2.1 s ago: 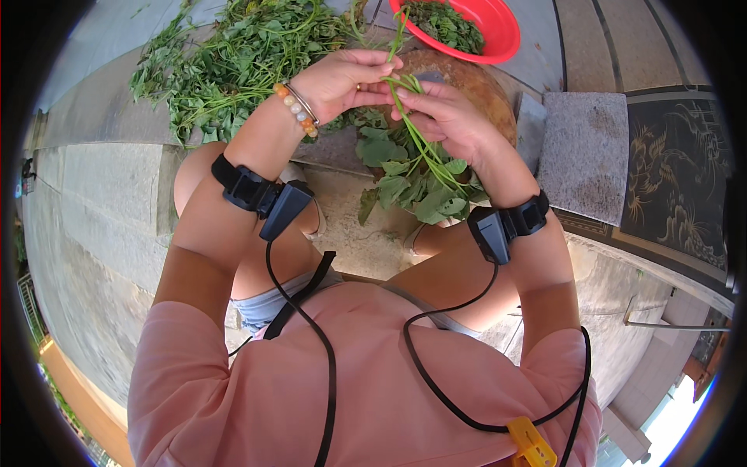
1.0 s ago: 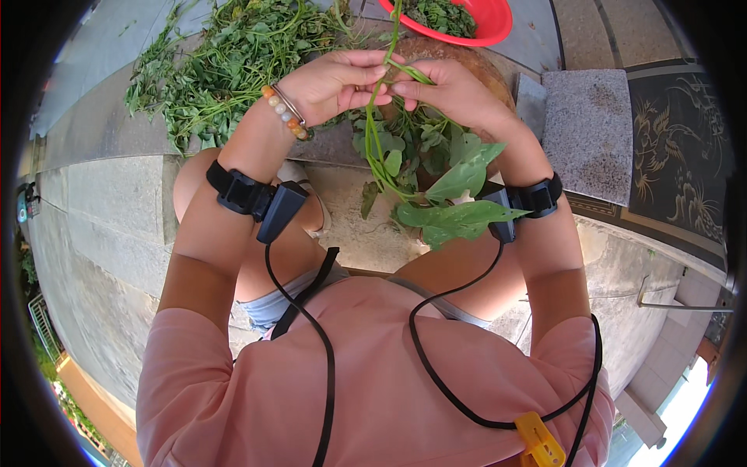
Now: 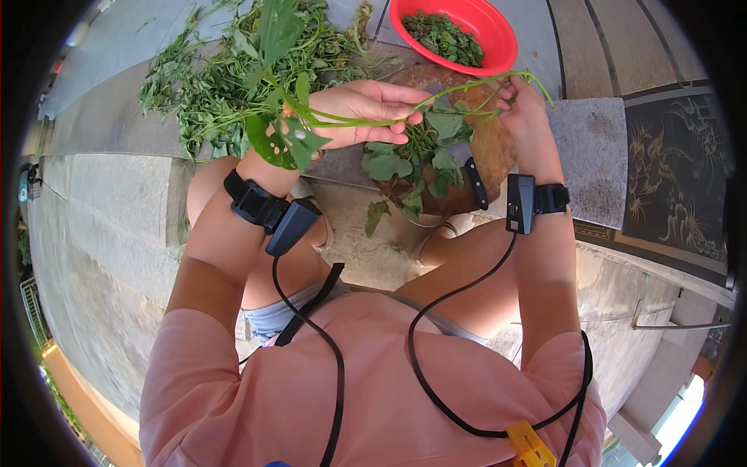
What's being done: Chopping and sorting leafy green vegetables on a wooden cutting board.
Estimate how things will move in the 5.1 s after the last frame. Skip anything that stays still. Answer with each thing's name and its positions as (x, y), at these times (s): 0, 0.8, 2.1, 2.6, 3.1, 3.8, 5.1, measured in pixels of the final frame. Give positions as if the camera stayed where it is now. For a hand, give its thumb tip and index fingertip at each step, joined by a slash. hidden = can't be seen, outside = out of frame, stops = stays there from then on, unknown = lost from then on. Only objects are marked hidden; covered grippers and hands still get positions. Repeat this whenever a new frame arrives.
steel cleaver with black handle: (467, 163) (467, 163) (467, 163) (467, 163) (467, 163) (517, 125) (494, 124)
small bunch of leafy green stems: (333, 120) (425, 159) (445, 176) (412, 163) (416, 153) (424, 151) (432, 159)
left hand: (406, 111)/(428, 103) (387, 61)/(387, 51) (102, 128)/(124, 132) (400, 124)/(377, 105) (448, 138)/(397, 121) (428, 141)/(424, 109) (448, 144)/(449, 136)
right hand: (512, 74)/(508, 74) (400, 103)/(390, 118) (427, 110)/(417, 128) (399, 125)/(408, 118) (460, 144)/(467, 138) (510, 148)/(511, 138) (488, 154)/(493, 150)

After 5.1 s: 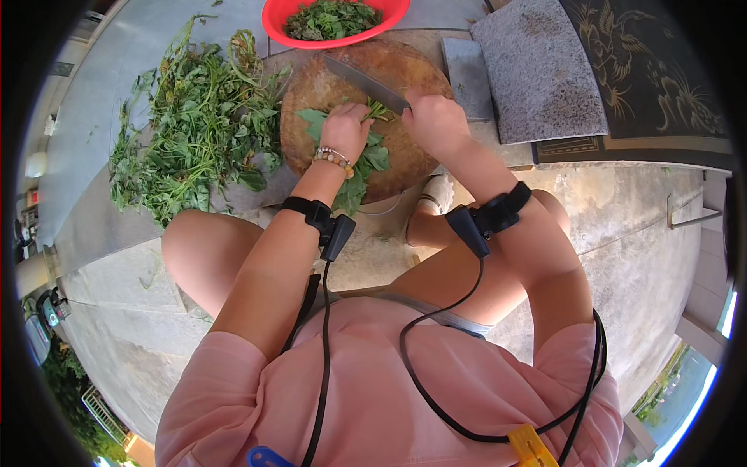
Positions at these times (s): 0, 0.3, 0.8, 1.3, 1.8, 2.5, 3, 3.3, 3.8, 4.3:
steel cleaver with black handle: (371, 85) (359, 85) (338, 71) (346, 85) (336, 82) (348, 102) (355, 89) (340, 103) (325, 94) (336, 96)
small bunch of leafy green stems: (360, 142) (360, 144) (359, 143) (360, 143) (360, 143) (363, 137) (360, 141) (364, 138) (363, 132) (369, 128)
left hand: (370, 121)/(367, 112) (370, 121)/(367, 112) (372, 122)/(369, 115) (368, 119)/(359, 117) (369, 123)/(365, 119) (363, 121)/(341, 101) (358, 135)/(348, 124) (358, 135)/(353, 127) (358, 136)/(352, 129) (366, 124)/(353, 114)
right hand: (409, 112)/(415, 105) (410, 119)/(413, 113) (394, 111)/(404, 109) (401, 118)/(409, 114) (395, 125)/(395, 117) (402, 130)/(402, 122) (400, 120)/(405, 117) (396, 133)/(399, 126) (382, 124)/(387, 118) (399, 126)/(400, 120)

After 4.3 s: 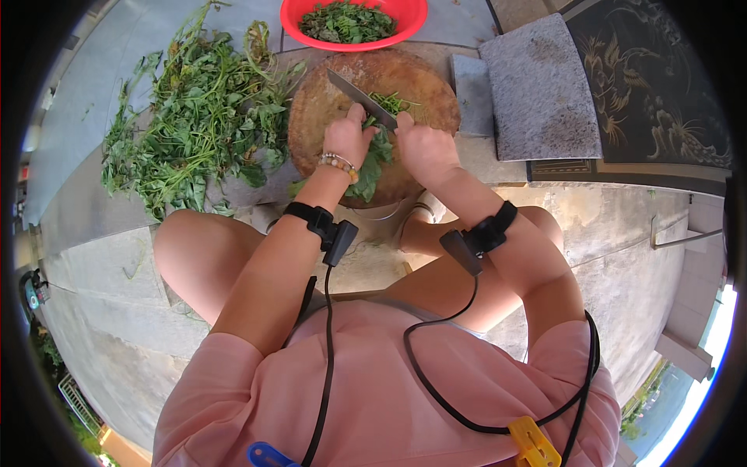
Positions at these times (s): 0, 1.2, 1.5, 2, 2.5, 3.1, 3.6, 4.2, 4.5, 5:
steel cleaver with black handle: (365, 100) (358, 103) (353, 108) (345, 105) (346, 123) (346, 103) (337, 106) (339, 111) (341, 102) (334, 121)
small bunch of leafy green stems: (376, 134) (373, 124) (370, 123) (366, 123) (369, 122) (366, 123) (367, 120) stops
left hand: (374, 130)/(362, 119) (357, 148)/(358, 127) (356, 149)/(358, 130) (354, 151)/(356, 138) (347, 151)/(343, 147) (345, 154)/(347, 142) (346, 158)/(351, 151) (350, 146)/(354, 142) (345, 156)/(336, 140) (330, 172)/(328, 165)
right hand: (408, 136)/(410, 130) (396, 137)/(405, 135) (395, 141)/(402, 139) (386, 132)/(392, 129) (390, 154)/(391, 148) (379, 137)/(389, 127) (374, 134)/(380, 128) (376, 140)/(384, 136) (374, 132)/(385, 127) (379, 153)/(380, 147)

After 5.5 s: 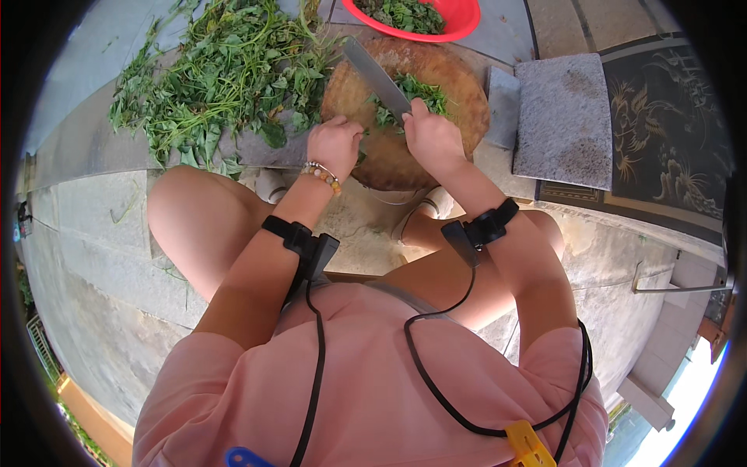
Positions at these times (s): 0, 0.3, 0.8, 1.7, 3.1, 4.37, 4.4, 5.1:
steel cleaver with black handle: (378, 81) (360, 104) (361, 99) (359, 100) (458, 27) (427, 80) (432, 75) (448, 94)
small bunch of leafy green stems: (412, 102) (412, 102) (412, 102) (412, 102) outside (410, 6) stops
left hand: (356, 135)/(357, 134) (363, 135)/(363, 132) (347, 148)/(349, 145) (366, 144)/(362, 132) (454, 5)/outside (394, 71)/(377, 41) (394, 70)/(376, 41) (415, 105)/(390, 56)
right hand: (406, 121)/(418, 120) (391, 138)/(401, 134) (390, 129)/(400, 125) (396, 135)/(402, 131) (450, 45)/(448, 47) (469, 106)/(468, 102) (470, 105)/(469, 101) (465, 115)/(463, 118)

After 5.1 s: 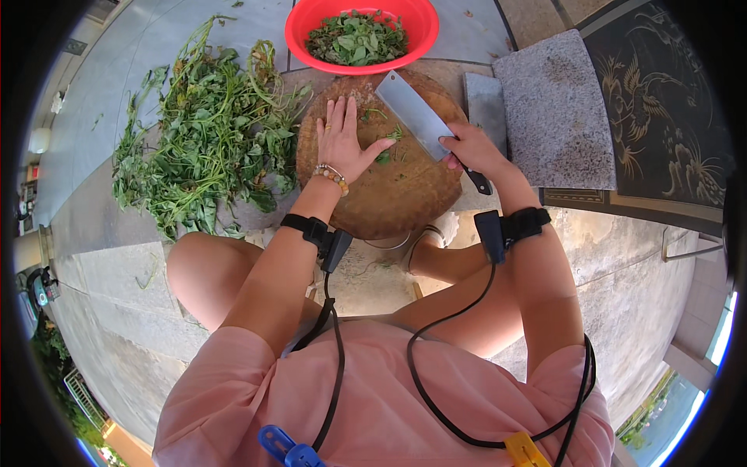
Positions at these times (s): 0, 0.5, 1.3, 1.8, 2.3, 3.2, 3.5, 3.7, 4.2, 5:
steel cleaver with black handle: (421, 121) (421, 128) (391, 70) (426, 39) (430, 38) (384, 144) (380, 143) (382, 143) (382, 144) (376, 155)
long vine bunch with yellowed leaves: (263, 72) (263, 72) (263, 72) (263, 72) (263, 72) (261, 82) (160, 65) (117, 80) (183, 94) (178, 108)
left hand: (389, 143)/(351, 98) (397, 147)/(382, 124) (413, 69)/(403, 51) (366, 15)/(359, 9) (398, 70)/(397, 65) (245, 65)/(247, 65) (108, 32)/(114, 27) unknown
right hand: (444, 141)/(443, 143) (436, 152)/(439, 154) (403, 106)/(397, 114) (430, 52)/(420, 58) (433, 53)/(428, 61) (412, 159)/(416, 165) (412, 156)/(420, 148) (415, 155)/(423, 149) (411, 154)/(427, 144) (341, 183)/(322, 154)

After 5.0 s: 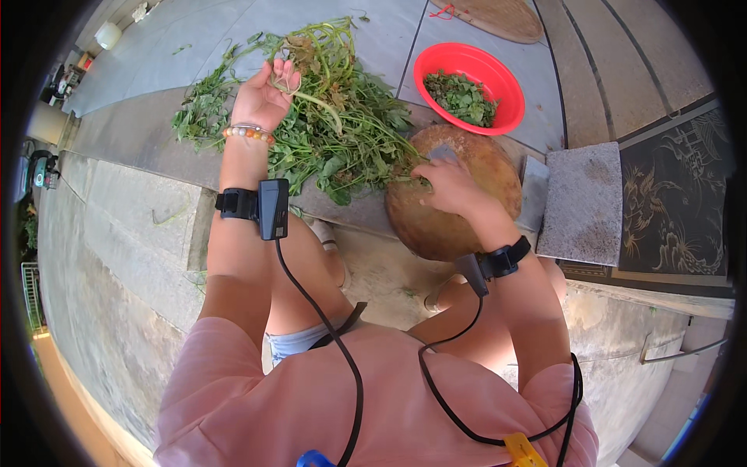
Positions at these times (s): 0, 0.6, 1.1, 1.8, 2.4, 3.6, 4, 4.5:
long vine bunch with yellowed leaves: (321, 76) (409, 99) (445, 94) (422, 90) (429, 106) (418, 83) (382, 63) (345, 53)
thin sprig with small leaves: hidden hidden hidden hidden hidden (427, 153) (452, 154) (477, 148)
left hand: (262, 66)/(271, 64) (405, 84)/(404, 95) (411, 110)/(395, 106) (359, 93)/(342, 82) (380, 121)/(368, 109) (397, 113)/(388, 117) (374, 87)/(367, 96) (344, 77)/(342, 86)
right hand: (426, 201)/(418, 173) (462, 108)/(446, 105) (614, 106)/(578, 76) (565, 128)/(548, 119) (564, 131)/(548, 121) (446, 104)/(440, 96) (484, 102)/(473, 104) (559, 112)/(546, 104)

